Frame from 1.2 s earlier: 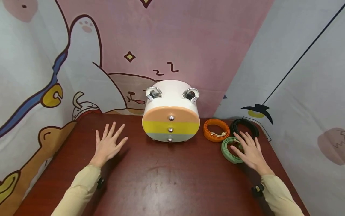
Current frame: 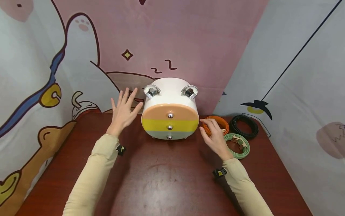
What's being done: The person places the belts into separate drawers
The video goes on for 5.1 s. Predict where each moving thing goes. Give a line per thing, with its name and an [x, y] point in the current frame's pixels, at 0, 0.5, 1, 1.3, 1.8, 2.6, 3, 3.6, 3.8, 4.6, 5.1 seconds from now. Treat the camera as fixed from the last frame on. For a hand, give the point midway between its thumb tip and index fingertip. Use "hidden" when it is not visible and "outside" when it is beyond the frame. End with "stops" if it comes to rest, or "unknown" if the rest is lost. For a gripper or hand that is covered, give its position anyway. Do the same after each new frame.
peach-orange drawer with silver knob: [170, 112] [170, 112] [170, 112] [170, 112] [170, 112] [170, 113] [170, 115] [170, 118] [170, 120] [170, 126] [170, 129]
left hand: [143, 96] [153, 86] [163, 88] [163, 90] [163, 92] stops
right hand: [204, 124] [191, 121] [180, 118] [177, 117] [174, 116] [174, 119] [174, 123] [174, 128] [173, 131] [174, 143] [174, 151]

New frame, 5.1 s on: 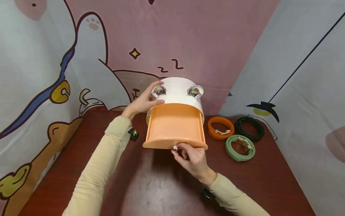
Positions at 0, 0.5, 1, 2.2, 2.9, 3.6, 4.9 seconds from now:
right hand: [179, 150] [179, 151] [181, 153] [206, 151] [220, 136] [236, 132] [252, 138]

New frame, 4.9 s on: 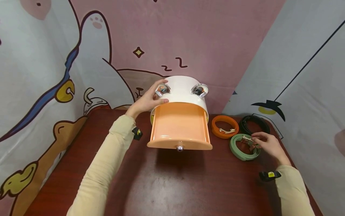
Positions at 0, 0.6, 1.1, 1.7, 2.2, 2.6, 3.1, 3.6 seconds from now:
coiled green belt: [245, 147] [245, 147] [245, 147] [243, 147] [241, 145] [237, 144] [232, 142] [230, 138]
right hand: [257, 138] [260, 141] [257, 144] [257, 144] [256, 143] [252, 141] [247, 138] [245, 133]

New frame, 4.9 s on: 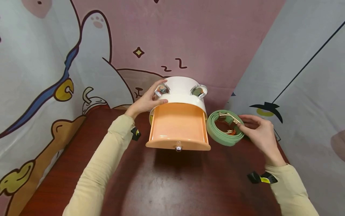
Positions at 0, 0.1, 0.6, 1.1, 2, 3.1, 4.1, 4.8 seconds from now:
coiled green belt: [225, 128] [225, 126] [215, 125] [203, 123] [188, 121] [179, 119] [180, 125] [180, 125]
right hand: [242, 120] [242, 119] [231, 117] [219, 114] [203, 113] [192, 111] [196, 112] [197, 125]

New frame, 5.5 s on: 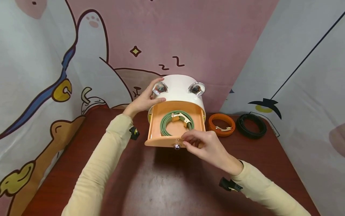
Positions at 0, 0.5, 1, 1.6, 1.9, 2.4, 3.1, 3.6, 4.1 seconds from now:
peach-orange drawer with silver knob: [177, 127] [177, 127] [177, 127] [177, 126] [177, 124] [176, 121] [176, 119] [176, 116] [176, 114]
right hand: [186, 142] [182, 150] [181, 149] [180, 147] [180, 144] [181, 133] [181, 128] [180, 124] [179, 121]

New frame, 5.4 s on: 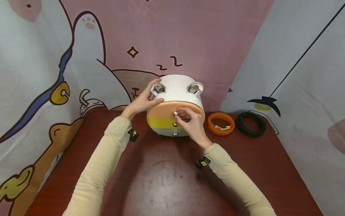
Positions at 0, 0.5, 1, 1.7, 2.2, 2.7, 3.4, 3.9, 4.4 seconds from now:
right hand: [179, 114] [180, 113] [179, 113] [180, 114] [183, 118] [183, 122] [179, 126] stops

